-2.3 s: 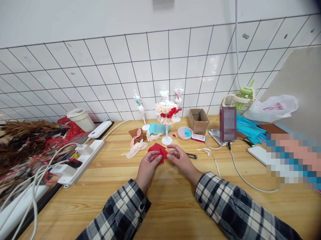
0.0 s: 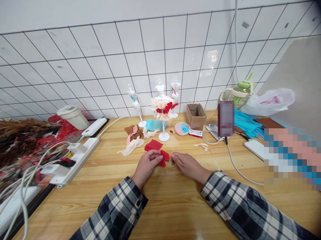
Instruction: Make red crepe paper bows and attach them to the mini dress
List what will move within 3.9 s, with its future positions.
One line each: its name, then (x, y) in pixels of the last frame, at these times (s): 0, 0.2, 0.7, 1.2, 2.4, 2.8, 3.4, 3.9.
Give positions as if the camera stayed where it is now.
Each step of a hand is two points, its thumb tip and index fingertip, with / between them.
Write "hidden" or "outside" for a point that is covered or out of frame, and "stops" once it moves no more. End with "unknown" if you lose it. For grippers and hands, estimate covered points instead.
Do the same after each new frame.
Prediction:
black thread snips: (172, 161) (172, 161) (172, 162) (172, 161) (174, 158) (189, 151) stops
left hand: (165, 157)/(162, 155) (165, 157)/(162, 155) (165, 157)/(162, 156) (165, 157)/(162, 155) (161, 154)/(158, 151) (166, 158)/(163, 157) (168, 159)/(166, 158) (169, 160)/(167, 161)
right hand: (172, 156)/(172, 164) (172, 156)/(173, 164) (172, 156)/(173, 164) (172, 156)/(174, 164) (175, 154)/(177, 158) (175, 153)/(175, 151) (170, 161)/(171, 161) (169, 165)/(169, 163)

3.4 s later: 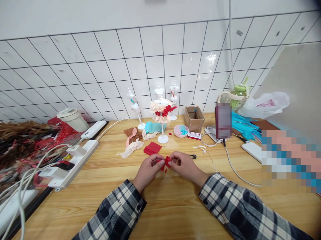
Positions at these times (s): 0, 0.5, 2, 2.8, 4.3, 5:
red crepe paper bow: (166, 163) (165, 166) (171, 134) (174, 131) (185, 137) (186, 137)
mini mannequin with cream ruffled dress: (162, 112) (162, 112) (168, 135) (172, 138) (180, 147) (180, 149)
left hand: (166, 161)/(165, 160) (168, 162)/(166, 163) (172, 157)/(174, 167) (176, 162)/(179, 172) (182, 171)/(186, 180) (181, 173)/(185, 182)
right hand: (169, 163)/(169, 163) (168, 167)/(168, 165) (180, 135)/(179, 136) (181, 127)/(180, 127) (192, 136)/(190, 128) (190, 139)/(183, 130)

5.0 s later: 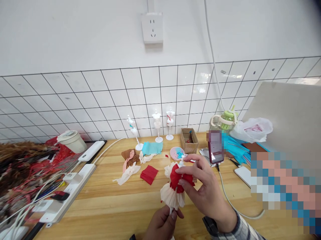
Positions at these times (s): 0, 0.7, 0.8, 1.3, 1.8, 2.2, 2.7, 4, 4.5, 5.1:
red crepe paper bow: (180, 179) (155, 132) (151, 129) (154, 128) (152, 136) (156, 152) (156, 169) (167, 196) (173, 200) (174, 191)
mini mannequin with cream ruffled dress: (176, 184) (152, 138) (157, 135) (160, 133) (160, 140) (160, 157) (156, 173) (162, 192) (166, 195) (167, 191)
left hand: (176, 211)/(181, 217) (160, 153)/(162, 156) (162, 150)/(164, 151) (164, 146)/(168, 148) (161, 152)/(166, 158) (161, 173)/(164, 184) (157, 196)/(160, 191) (157, 208)/(163, 196) (160, 210)/(166, 200) (160, 208)/(165, 197)
right hand: (184, 180)/(177, 172) (178, 186)/(172, 187) (178, 184)/(173, 185) (179, 183)/(174, 184) (178, 183)/(174, 184) (189, 174)/(187, 169) (163, 172)/(164, 158) (171, 195)/(170, 185) (178, 196)/(176, 198) (180, 191)/(180, 186)

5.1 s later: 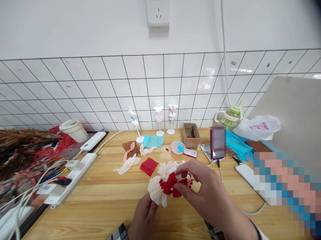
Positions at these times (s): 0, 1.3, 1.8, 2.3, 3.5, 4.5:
red crepe paper bow: (173, 184) (161, 177) (150, 134) (155, 139) (159, 142) (159, 142)
mini mannequin with cream ruffled dress: (166, 183) (160, 174) (155, 136) (160, 138) stops
left hand: (158, 199)/(164, 189) (153, 193)/(158, 194) (158, 145)/(159, 154) (170, 151)/(166, 150) (147, 180)/(152, 178) (148, 179)/(150, 180)
right hand: (179, 184)/(179, 180) (188, 176)/(187, 157) (186, 172)/(181, 170) (186, 171)/(181, 170) (179, 149)/(179, 148) (177, 148)/(177, 149)

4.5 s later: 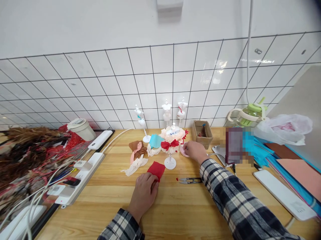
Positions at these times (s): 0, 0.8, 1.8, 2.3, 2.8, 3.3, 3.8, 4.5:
left hand: (158, 183)/(159, 183) (157, 185)/(159, 180) (158, 187)/(161, 184) (160, 188)/(162, 185) (160, 188)/(162, 186) stops
right hand: (187, 149)/(186, 150) (186, 175)/(183, 176) (189, 173)/(186, 172) (187, 176)/(185, 177) (188, 175)/(184, 175) (189, 174)/(187, 174) (190, 176)/(190, 175) (193, 177)/(188, 170)

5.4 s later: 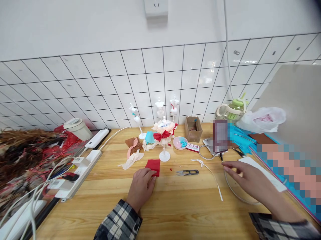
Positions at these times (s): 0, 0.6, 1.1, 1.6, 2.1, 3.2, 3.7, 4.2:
long thin white tape strip: (212, 173) (195, 161) (196, 165) (194, 171) (187, 174) (200, 165) (207, 179) (207, 179)
small white tape piece: hidden hidden hidden hidden hidden (178, 174) (165, 173) (167, 175)
left hand: (155, 178)/(157, 174) (166, 180)/(169, 176) (170, 177)/(173, 169) (188, 173)/(189, 174) (185, 174)/(186, 176) (184, 172)/(186, 172) (149, 173)/(165, 172) (150, 174)/(169, 175)
right hand: (223, 167)/(221, 164) (197, 158)/(198, 161) (195, 166)/(195, 165) (192, 171)/(191, 170) (188, 172)/(188, 174) (199, 164)/(197, 157) (195, 160)/(197, 158) (173, 181)/(168, 176)

